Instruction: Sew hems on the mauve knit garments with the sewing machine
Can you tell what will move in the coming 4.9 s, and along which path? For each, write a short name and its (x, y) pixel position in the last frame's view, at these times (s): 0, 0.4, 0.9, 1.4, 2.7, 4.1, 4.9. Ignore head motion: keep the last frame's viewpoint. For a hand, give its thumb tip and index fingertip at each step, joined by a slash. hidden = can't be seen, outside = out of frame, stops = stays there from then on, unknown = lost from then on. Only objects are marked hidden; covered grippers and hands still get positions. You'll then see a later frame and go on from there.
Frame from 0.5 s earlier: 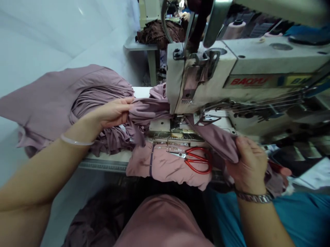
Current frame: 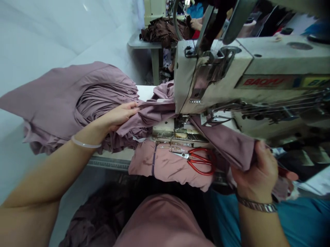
mauve knit garment: (165, 110) (166, 109) (163, 114) (160, 115) (160, 115) (161, 114) (163, 112)
left hand: (144, 112)/(144, 110) (128, 108)/(118, 117) (168, 139)/(177, 137) (169, 140)/(171, 141) (170, 141)/(177, 136) (172, 141)/(180, 131) (174, 141)/(179, 138)
right hand: (258, 142)/(251, 146) (281, 145)/(266, 141) (200, 143)/(190, 132) (190, 147)/(186, 133) (184, 146)/(179, 133) (185, 144)/(182, 132) (184, 143)/(180, 137)

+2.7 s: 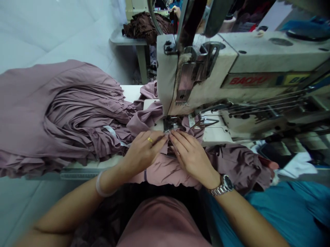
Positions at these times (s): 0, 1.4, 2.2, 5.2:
mauve knit garment: (146, 119) (147, 119) (149, 117) (150, 96)
left hand: (160, 146)/(167, 139) (162, 145)/(170, 133) (165, 145)/(169, 141) (152, 115)/(153, 116)
right hand: (175, 149)/(169, 136) (176, 146)/(172, 134) (175, 145)/(171, 140) (224, 143)/(223, 142)

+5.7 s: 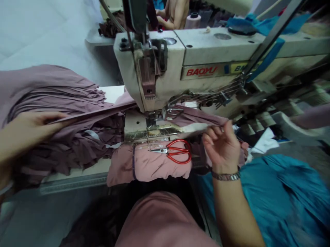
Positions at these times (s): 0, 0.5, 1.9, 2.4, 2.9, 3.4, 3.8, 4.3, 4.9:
mauve knit garment: (121, 105) (117, 124) (131, 114) stops
right hand: (230, 123)/(226, 132) (222, 118)/(217, 120) (161, 145)/(154, 132) (165, 142)/(156, 135) (165, 142)/(159, 140) (162, 142)/(152, 132) (162, 141)/(153, 135) (156, 139)/(153, 128) (158, 140)/(153, 135)

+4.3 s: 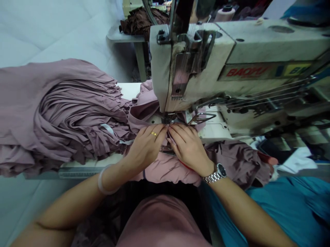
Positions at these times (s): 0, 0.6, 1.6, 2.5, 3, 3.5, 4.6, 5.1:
mauve knit garment: (143, 112) (143, 114) (144, 109) (147, 106) hidden hidden hidden hidden
mauve knit garment: hidden hidden hidden (45, 75) (144, 104) (143, 105) (146, 110) (145, 110)
left hand: (160, 139)/(167, 128) (163, 142)/(167, 136) (164, 134)/(166, 127) (107, 70)/(101, 72) (133, 95)/(138, 95) (108, 93)/(106, 94) (156, 140)/(165, 132) (153, 141)/(161, 132)
right hand: (171, 142)/(168, 129) (173, 143)/(168, 137) (176, 134)/(168, 126) unknown

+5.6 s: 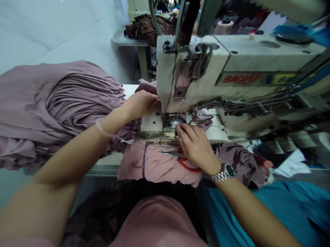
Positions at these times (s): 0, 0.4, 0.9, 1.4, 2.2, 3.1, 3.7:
mauve knit garment: (150, 90) (148, 109) (148, 110) (148, 110) (147, 109) (150, 109) (149, 104)
right hand: (178, 139)/(176, 126) (178, 144)/(174, 131) (179, 145)/(176, 131) (175, 146)/(171, 132) (173, 145)/(169, 132) (173, 142)/(169, 136) (172, 132)/(168, 128)

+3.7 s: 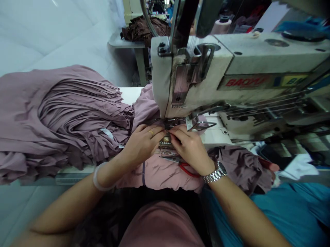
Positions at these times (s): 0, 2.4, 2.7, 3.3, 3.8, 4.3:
mauve knit garment: (146, 110) hidden (147, 102) stops
mauve knit garment: hidden (143, 109) (141, 118) (141, 124) (135, 124) (148, 124)
left hand: (160, 139)/(167, 133) (124, 115)/(133, 104) (129, 126)/(127, 117) (114, 134)/(108, 134) (80, 103)/(89, 114) (157, 144)/(165, 136)
right hand: (172, 137)/(168, 132) (200, 114)/(200, 114) (217, 147)/(217, 144) (219, 151)/(227, 154) (247, 139)/(239, 141) (190, 147)/(181, 139)

